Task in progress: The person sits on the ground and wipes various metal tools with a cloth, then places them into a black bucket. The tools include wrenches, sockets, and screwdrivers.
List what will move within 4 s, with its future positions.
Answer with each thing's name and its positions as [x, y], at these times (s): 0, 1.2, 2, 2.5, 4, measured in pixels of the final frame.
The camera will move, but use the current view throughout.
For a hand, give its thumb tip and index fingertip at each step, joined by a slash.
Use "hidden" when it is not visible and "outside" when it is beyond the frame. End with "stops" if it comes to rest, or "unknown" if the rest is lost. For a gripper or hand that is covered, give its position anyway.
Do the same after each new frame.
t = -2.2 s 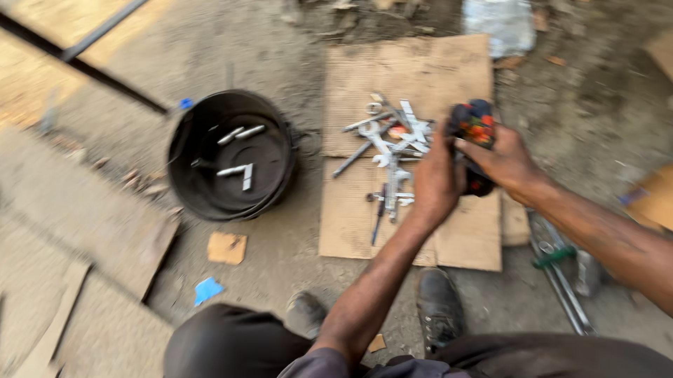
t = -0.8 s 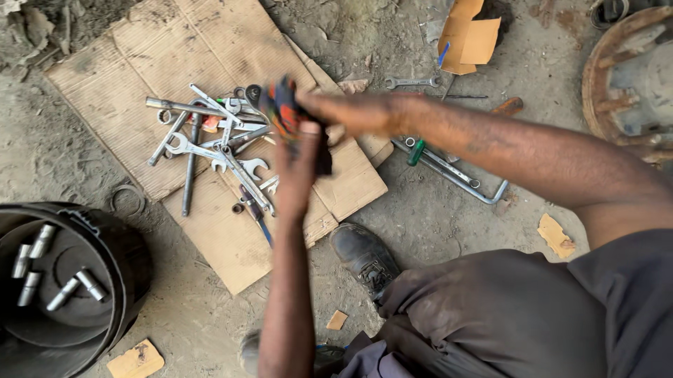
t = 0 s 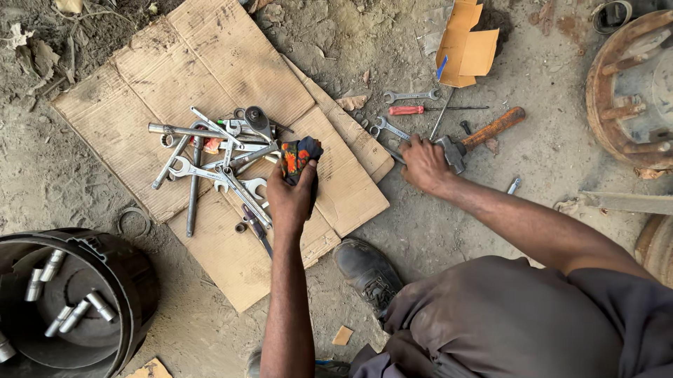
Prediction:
dark cloth with orange flowers: [300, 163] [336, 170] [379, 178] [353, 199] [310, 158]
green-handled screwdriver: [431, 139] [427, 154] stops
creased cardboard sheet: [221, 152] [221, 152] [235, 151] [230, 153] [217, 161]
left hand: [313, 162]/[301, 160] [349, 166]/[341, 171] [383, 182]/[381, 161] [355, 207]/[353, 183] [310, 158]/[313, 151]
right hand: [410, 170]/[409, 146] [422, 120]/[436, 111] [389, 131]/[405, 144] [437, 90]/[435, 95] [327, 175]/[316, 153]

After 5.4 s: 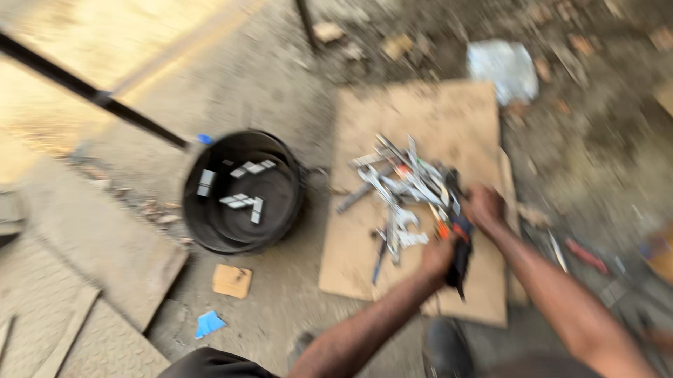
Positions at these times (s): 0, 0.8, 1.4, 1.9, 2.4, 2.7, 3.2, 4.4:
dark cloth with orange flowers: [456, 247] outside outside [310, 233] [440, 205] [458, 216] [457, 210] [449, 186]
left hand: [458, 231]/[456, 229] outside outside [307, 263]/[295, 217] [206, 159]/[206, 159] [222, 173]/[221, 174] [263, 158]/[259, 152] [380, 140]/[376, 140]
right hand: [459, 198]/[468, 195] [361, 199]/[361, 189] [184, 319]/[177, 314] [311, 211]/[298, 225] [455, 174]/[435, 190] [472, 183]/[457, 196] [475, 178]/[459, 190] [457, 171]/[453, 170]

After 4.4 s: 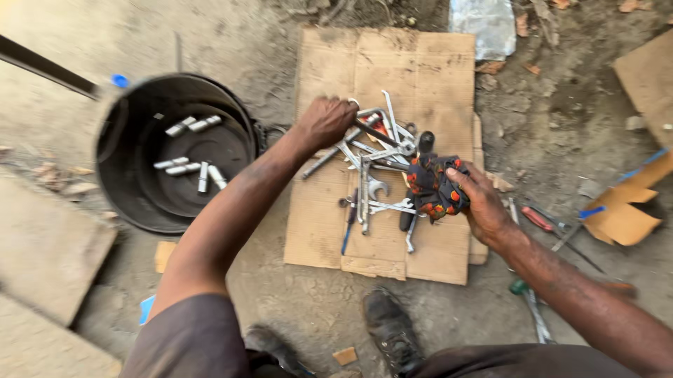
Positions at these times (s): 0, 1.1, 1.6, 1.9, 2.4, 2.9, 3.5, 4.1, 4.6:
dark cloth with orange flowers: [437, 186] [432, 188] [452, 118] [419, 104] [314, 72] [282, 98] [308, 131] [326, 97] [281, 92]
long socket extension bar: [372, 131] [360, 176] [364, 130] [366, 94] [154, 52] [156, 76] [191, 143] stops
left hand: [352, 118]/[346, 117] [275, 188]/[273, 202] [450, 138]/[430, 128] [343, 127]/[332, 116] [227, 135]/[254, 82] [146, 89]/[177, 84] [198, 120]/[203, 118] [204, 91]/[213, 75] [232, 133]/[201, 81]
right hand: [450, 172]/[439, 167] [419, 185]/[412, 174] [449, 132]/[445, 110] [412, 84]/[410, 76] [294, 113]/[302, 93] [261, 117]/[271, 110] [292, 134]/[306, 134] [309, 72]/[323, 80] [305, 96]/[294, 73]

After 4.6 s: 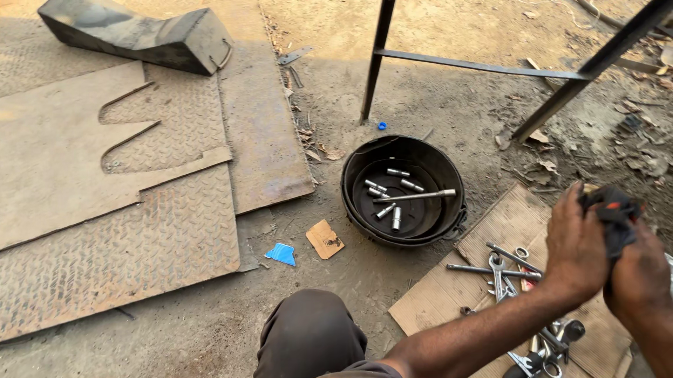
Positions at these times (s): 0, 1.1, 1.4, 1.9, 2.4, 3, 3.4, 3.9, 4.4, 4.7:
dark cloth with orange flowers: [612, 218] [571, 198] [543, 185] [619, 272] [592, 358] [551, 346] [551, 334] [582, 333] [661, 351] [620, 326]
long offset ring spanner: hidden hidden hidden hidden hidden hidden hidden hidden [580, 328] [574, 279]
left hand: [611, 218]/[571, 184] [576, 194]/[576, 189] [527, 178]/[543, 193] [589, 239]/[600, 263] [518, 261]/[508, 271] [484, 256]/[477, 263] [510, 265]/[500, 265] [501, 260]/[491, 254] [530, 292]/[520, 319] [603, 320]/[612, 333]
right hand: [609, 229]/[597, 214] [557, 214]/[558, 206] [564, 200]/[569, 173] [639, 261]/[628, 275] [588, 335]/[590, 353] [534, 348]/[561, 340] [534, 335]/[560, 325] [556, 335]/[589, 324] outside [604, 340]/[640, 313]

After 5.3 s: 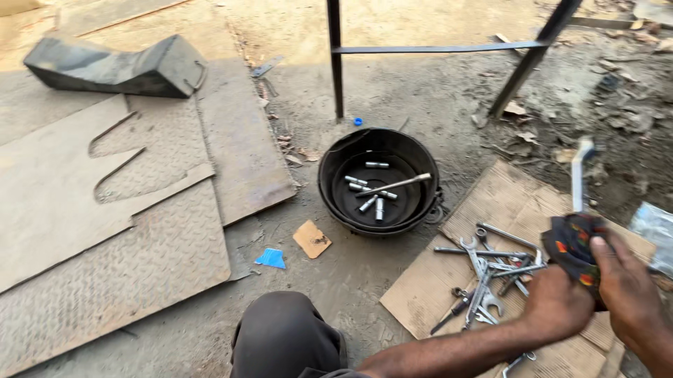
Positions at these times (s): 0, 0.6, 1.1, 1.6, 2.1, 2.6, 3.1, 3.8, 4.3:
dark cloth with orange flowers: [576, 248] [641, 140] outside outside outside outside outside outside [587, 181]
long offset ring spanner: [577, 205] [644, 254] [656, 251] [644, 197] [643, 174] [650, 198] [667, 207] [625, 225] [597, 162]
left hand: [589, 288]/[586, 293] [645, 277]/[636, 293] [638, 302]/[629, 325] [572, 246]/[560, 258] [557, 225]/[541, 230] [581, 245]/[566, 256] [602, 247]/[578, 269] [567, 221]/[574, 251] [516, 190]/[539, 221]
right hand: [596, 245]/[580, 237] [589, 227]/[570, 225] [619, 185]/[599, 183] outside outside outside outside outside [581, 178]/[573, 169]

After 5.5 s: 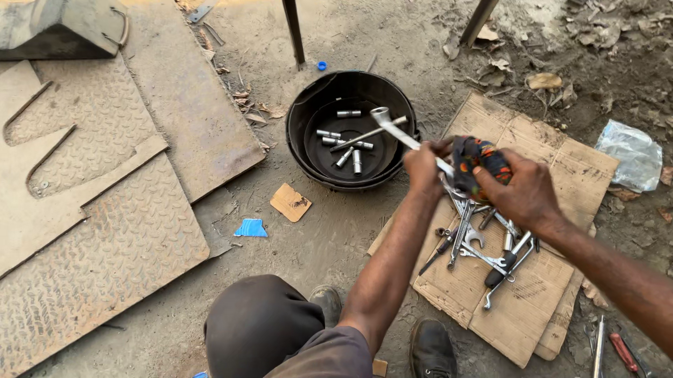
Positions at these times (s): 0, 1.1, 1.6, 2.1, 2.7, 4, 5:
dark cloth with orange flowers: [478, 168] [608, 225] [590, 229] [601, 230] [601, 227] [612, 236] [597, 173]
long offset ring spanner: [419, 147] [345, 148] stops
bunch of steel spanners: [461, 233] [498, 219] [498, 221] [502, 259] [551, 279] [542, 250] [598, 207]
left hand: [424, 144]/[437, 144] [470, 241]/[462, 235] [473, 258]/[458, 236] [494, 265]/[489, 275] [506, 296]/[508, 285] [519, 273]/[514, 277] [560, 228]/[557, 244]
right hand: [481, 172]/[491, 175] [623, 217]/[617, 217] [597, 223]/[594, 223] [610, 223]/[604, 223] [612, 222]/[605, 224] [624, 230]/[619, 230] [604, 154]/[595, 149]

